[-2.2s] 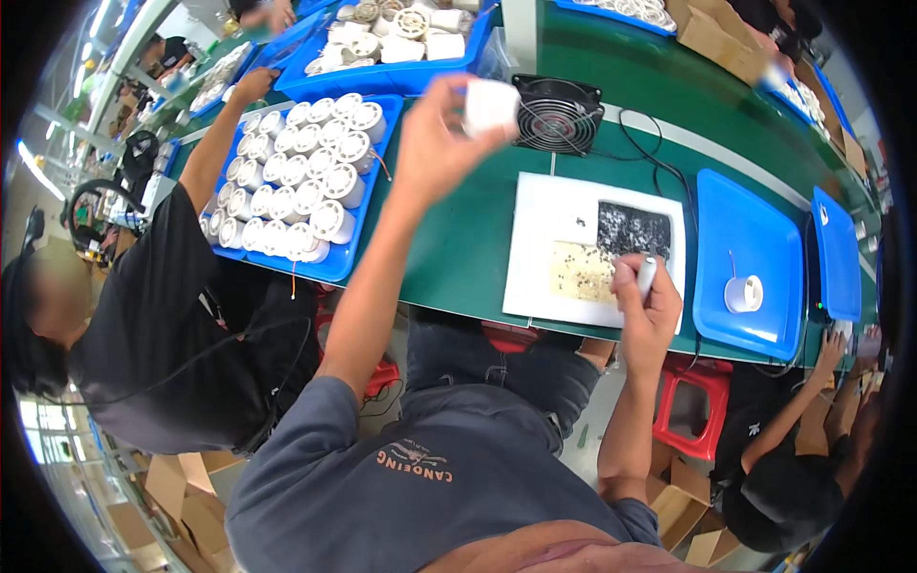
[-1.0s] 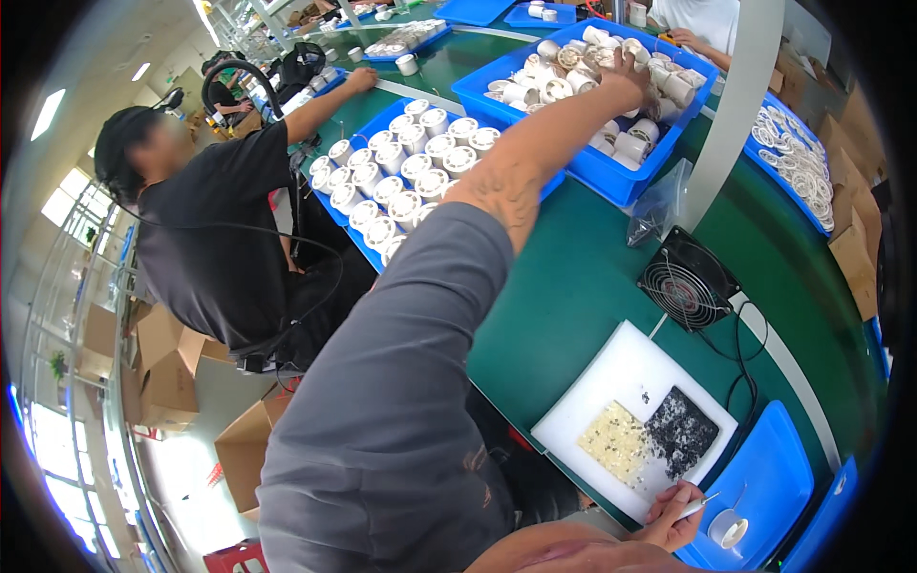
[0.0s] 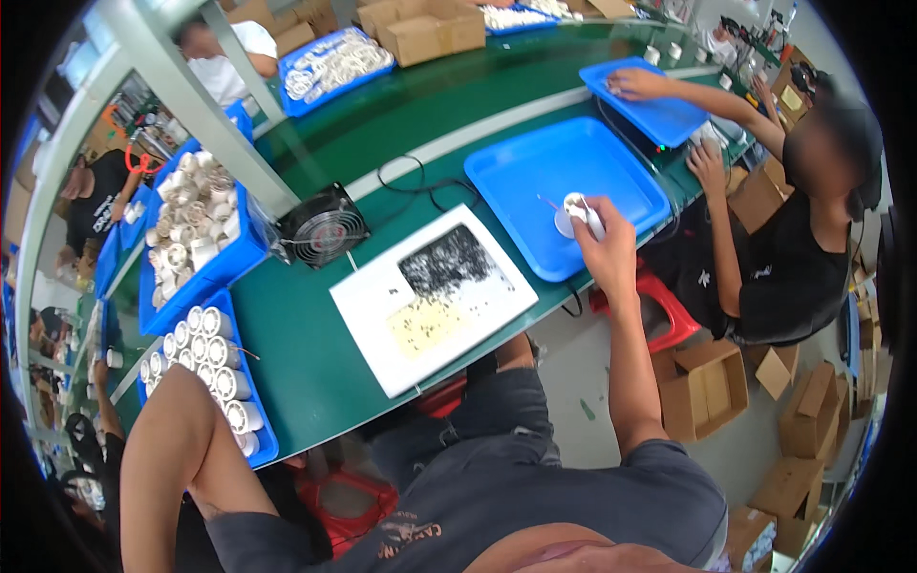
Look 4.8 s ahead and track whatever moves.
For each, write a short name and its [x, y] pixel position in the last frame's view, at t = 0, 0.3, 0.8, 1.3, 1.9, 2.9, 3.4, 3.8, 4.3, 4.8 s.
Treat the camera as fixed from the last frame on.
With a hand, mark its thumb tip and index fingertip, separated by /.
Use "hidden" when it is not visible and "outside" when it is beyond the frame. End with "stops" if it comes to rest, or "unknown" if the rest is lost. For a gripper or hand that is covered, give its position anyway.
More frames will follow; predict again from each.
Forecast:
white handheld screwdriver: [593, 222] [596, 221] [601, 202] [599, 200] [608, 202] [476, 306] [478, 313] [469, 319] [514, 283] [507, 274]
white cylindrical housing with wire: hidden hidden hidden hidden hidden [410, 352] [431, 337] [375, 349] [302, 347] [275, 348]
left hand: outside outside [627, 442]/[630, 420] [666, 445]/[669, 431] [678, 436]/[680, 429] [433, 374]/[404, 320] [439, 392]/[395, 304] [395, 364]/[359, 328] [322, 355]/[273, 332] [250, 361]/[282, 327]
right hand: [577, 216]/[582, 206] [581, 219]/[586, 202] [587, 205]/[590, 201] [588, 202]/[590, 197] [583, 210]/[587, 203] [454, 318]/[451, 305] [452, 335]/[442, 292] [462, 310]/[461, 283] [514, 273]/[506, 249] [510, 282]/[499, 245]

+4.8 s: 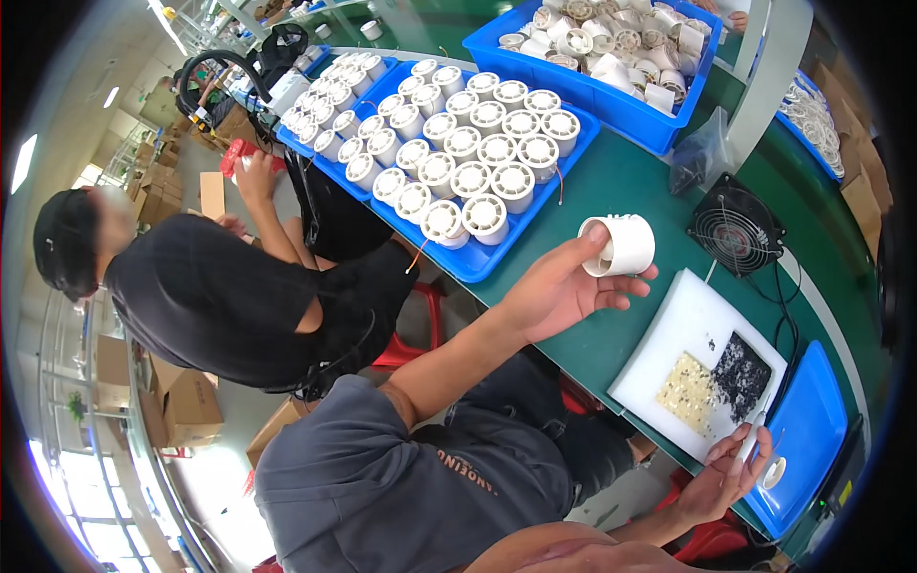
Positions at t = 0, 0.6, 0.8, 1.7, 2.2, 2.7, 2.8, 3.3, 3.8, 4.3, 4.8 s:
white handheld screwdriver: [745, 447] [753, 434] [747, 413] [716, 363] [714, 364] [721, 364] [718, 369] [748, 389] [742, 388] [742, 387] [722, 393]
white cylindrical housing with wire: [618, 245] [605, 268] [602, 273] [596, 265] [596, 266] [599, 266] [602, 273] [591, 262] [592, 260] [595, 266] [598, 273]
left hand: [588, 221]/[639, 240] [589, 253]/[630, 266] [587, 259]/[622, 262] [572, 242]/[616, 252] [572, 242]/[615, 251] [583, 244]/[637, 274] [589, 248]/[646, 283] [576, 248]/[626, 274] [577, 245]/[626, 274] unknown
right hand: [743, 459]/[765, 424] [751, 424]/[757, 404] [741, 395]/[747, 383] [705, 355]/[717, 342] [701, 355]/[713, 342] [711, 361]/[721, 342] [708, 368]/[719, 346] [742, 382]/[748, 371] [737, 381]/[743, 373] [741, 381]/[743, 372] [720, 395]/[728, 374]

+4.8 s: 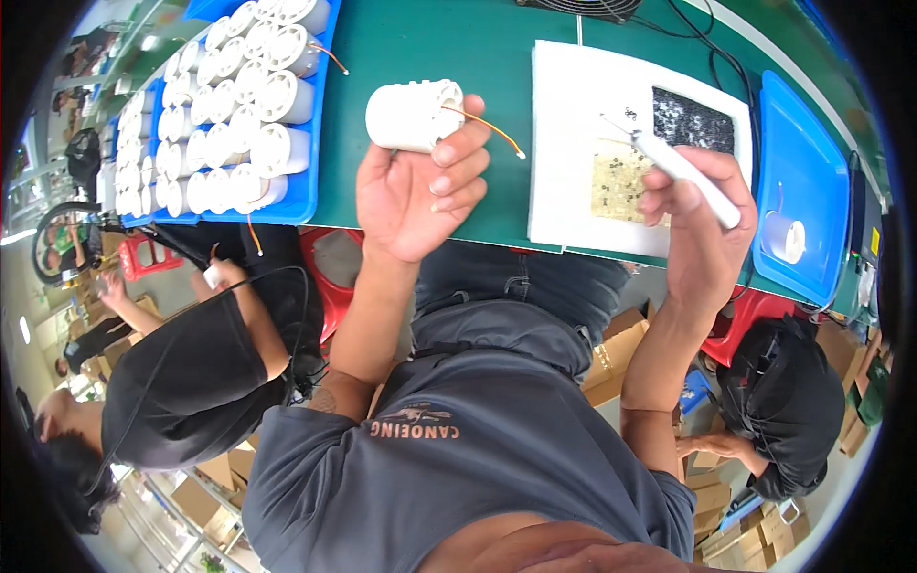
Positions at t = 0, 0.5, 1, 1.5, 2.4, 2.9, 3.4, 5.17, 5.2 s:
white handheld screwdriver: [683, 178] [577, 198] [596, 244] [710, 245] [815, 250] [801, 252] [771, 258] [664, 123] [664, 123]
white cylindrical housing with wire: [414, 116] [447, 141] [470, 193] [530, 415] hidden hidden hidden hidden hidden
white cylindrical housing with wire: [784, 238] [784, 238] [784, 238] [784, 238] [791, 234] [771, 217] [472, 135] [430, 123] [430, 122]
left hand: [384, 112]/[484, 103] [416, 131]/[511, 131] [432, 162]/[551, 183] [504, 433]/[593, 398] [590, 177]/[606, 178] [673, 228]/[685, 169] [434, 150]/[523, 99] [403, 124]/[452, 90] [404, 124]/[452, 90]
right hand: [682, 182]/[677, 148] [568, 208]/[565, 169] [590, 254]/[591, 231] [595, 408]/[593, 383] [781, 245]/[801, 234] [760, 259]/[775, 249] [731, 254]/[758, 199] [640, 118]/[644, 96] [641, 118]/[645, 96]

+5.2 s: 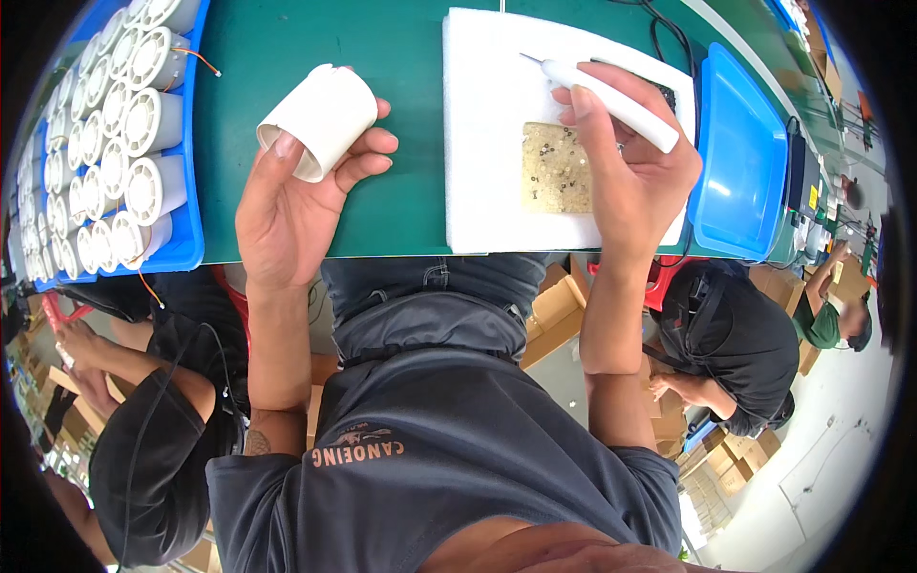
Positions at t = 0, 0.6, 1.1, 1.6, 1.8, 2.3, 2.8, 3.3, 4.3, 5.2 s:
white handheld screwdriver: [608, 103] [680, 144] [656, 150] [648, 148] [651, 139] [652, 132] [668, 147] [540, 198] [559, 253] [648, 167]
white cylindrical housing with wire: [318, 122] [325, 115] [330, 113] [330, 114] [332, 114] [334, 116] [444, 136] [437, 247] [462, 409] hidden
left hand: [283, 135]/[343, 77] [263, 131]/[337, 75] [248, 127]/[334, 73] [252, 127]/[335, 72] [254, 127]/[336, 72] [258, 127]/[334, 70] [375, 133]/[422, 83] [314, 126]/[455, 103] [401, 188]/[477, 191] unknown
right hand: [579, 97]/[585, 71] [660, 128]/[659, 106] [636, 141]/[640, 119] [628, 138]/[631, 120] [634, 133]/[628, 114] [648, 131]/[632, 111] [662, 150]/[646, 116] [529, 206]/[523, 155] [543, 250]/[544, 228] [624, 166]/[624, 153]

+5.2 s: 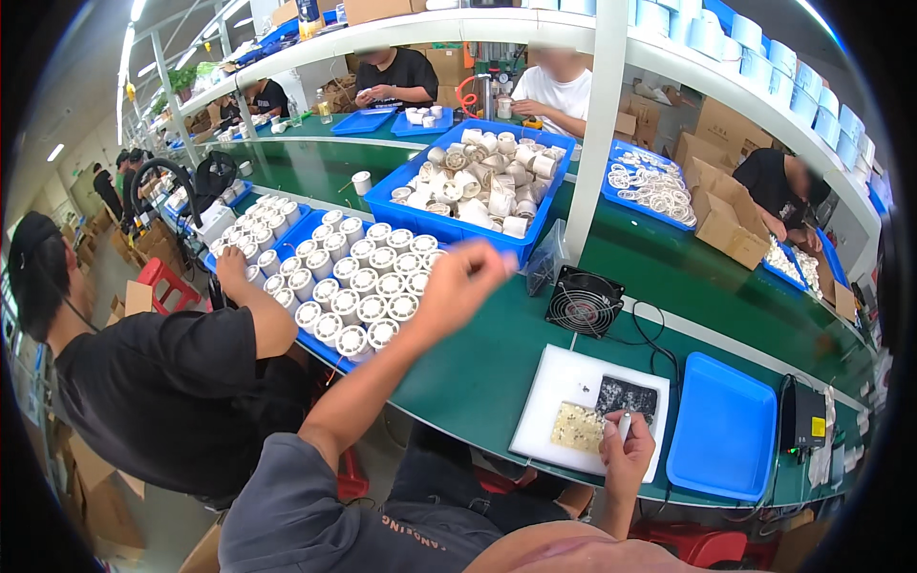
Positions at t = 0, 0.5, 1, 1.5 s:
white handheld screwdriver: [625, 425] [626, 426] [641, 461] [640, 426]
round white plastic piece: hidden hidden [399, 8] [623, 371]
left hand: [506, 263]/[499, 270] [434, 12]/outside [408, 20]/[403, 14] [604, 384]/[620, 355]
right hand: [610, 425]/[612, 420] [610, 427]/[610, 424] [621, 440]/[615, 462] [631, 403]/[630, 383]

